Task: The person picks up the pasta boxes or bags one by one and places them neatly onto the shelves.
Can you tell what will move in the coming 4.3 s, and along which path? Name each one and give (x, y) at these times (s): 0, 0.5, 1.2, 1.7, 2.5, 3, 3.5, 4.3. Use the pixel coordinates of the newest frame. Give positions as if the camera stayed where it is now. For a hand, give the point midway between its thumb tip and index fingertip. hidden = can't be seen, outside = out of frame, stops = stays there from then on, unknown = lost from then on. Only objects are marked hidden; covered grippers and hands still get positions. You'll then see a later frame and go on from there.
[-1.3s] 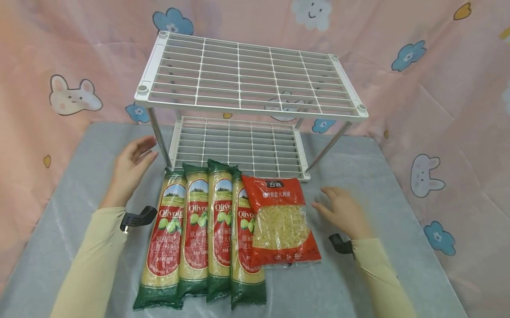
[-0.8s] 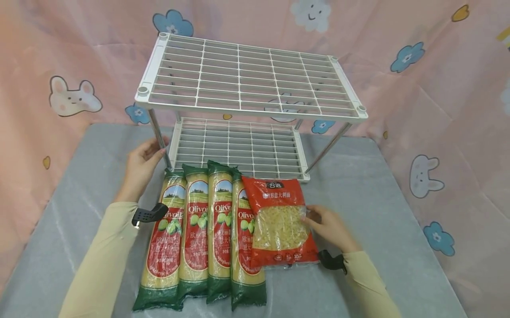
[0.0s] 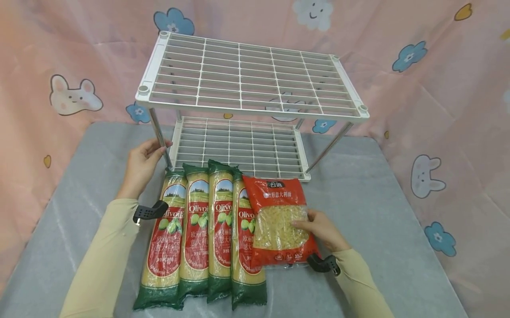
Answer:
red bag of fusilli pasta: (280, 222) (280, 222) (281, 222) (282, 221) (283, 222) (284, 220) (283, 216) (276, 208)
right hand: (300, 218) (300, 215) (298, 214) (300, 212) (301, 212) (301, 209) (303, 202) (300, 194)

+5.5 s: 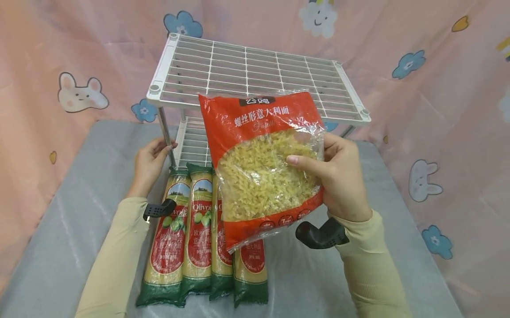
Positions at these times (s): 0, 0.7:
left hand: (182, 143) (189, 178)

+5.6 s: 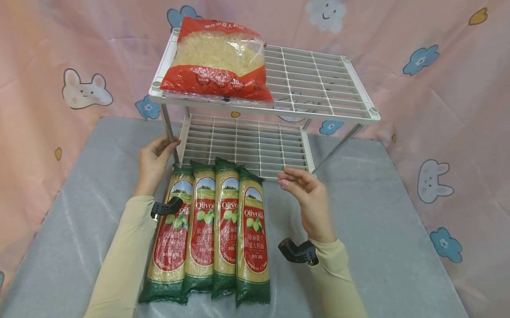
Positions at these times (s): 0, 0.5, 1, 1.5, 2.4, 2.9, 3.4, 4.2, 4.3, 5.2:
right hand: (290, 176) (282, 203) (277, 217) (272, 223) (269, 231) (268, 228) (266, 231) stops

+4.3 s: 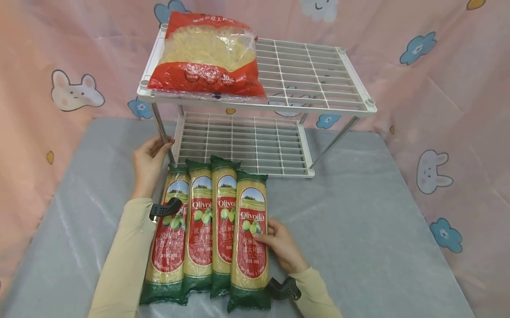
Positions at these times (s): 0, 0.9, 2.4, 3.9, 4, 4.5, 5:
green Olivoilà spaghetti pack: (250, 238) (251, 241) (266, 231) (287, 222) (289, 220) (297, 208) (299, 183)
right hand: (261, 228) (261, 228) (276, 221) (298, 216) (300, 216) (307, 205) (310, 182)

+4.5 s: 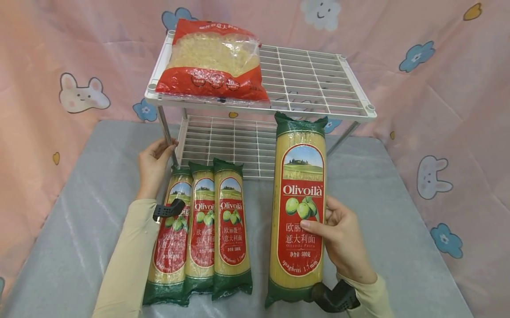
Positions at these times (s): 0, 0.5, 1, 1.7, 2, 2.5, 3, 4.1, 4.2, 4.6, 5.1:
green Olivoilà spaghetti pack: (299, 209) (301, 185) (303, 154) (303, 119) (303, 103) (297, 82) (293, 71) (289, 85) stops
right hand: (309, 207) (312, 184) (313, 151) (314, 115) (313, 101) (306, 79) (301, 64) (309, 87) (311, 88) (326, 89) (340, 109)

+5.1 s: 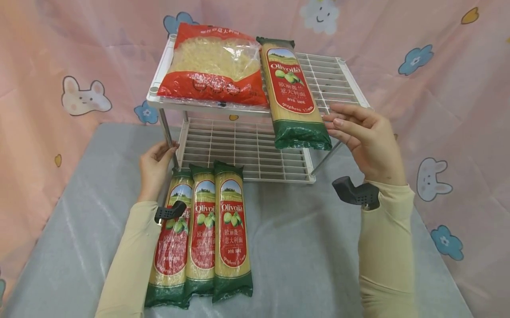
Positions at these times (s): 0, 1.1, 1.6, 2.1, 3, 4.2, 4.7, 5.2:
right hand: (339, 113) (293, 193) (269, 214) (256, 219) (247, 229) stops

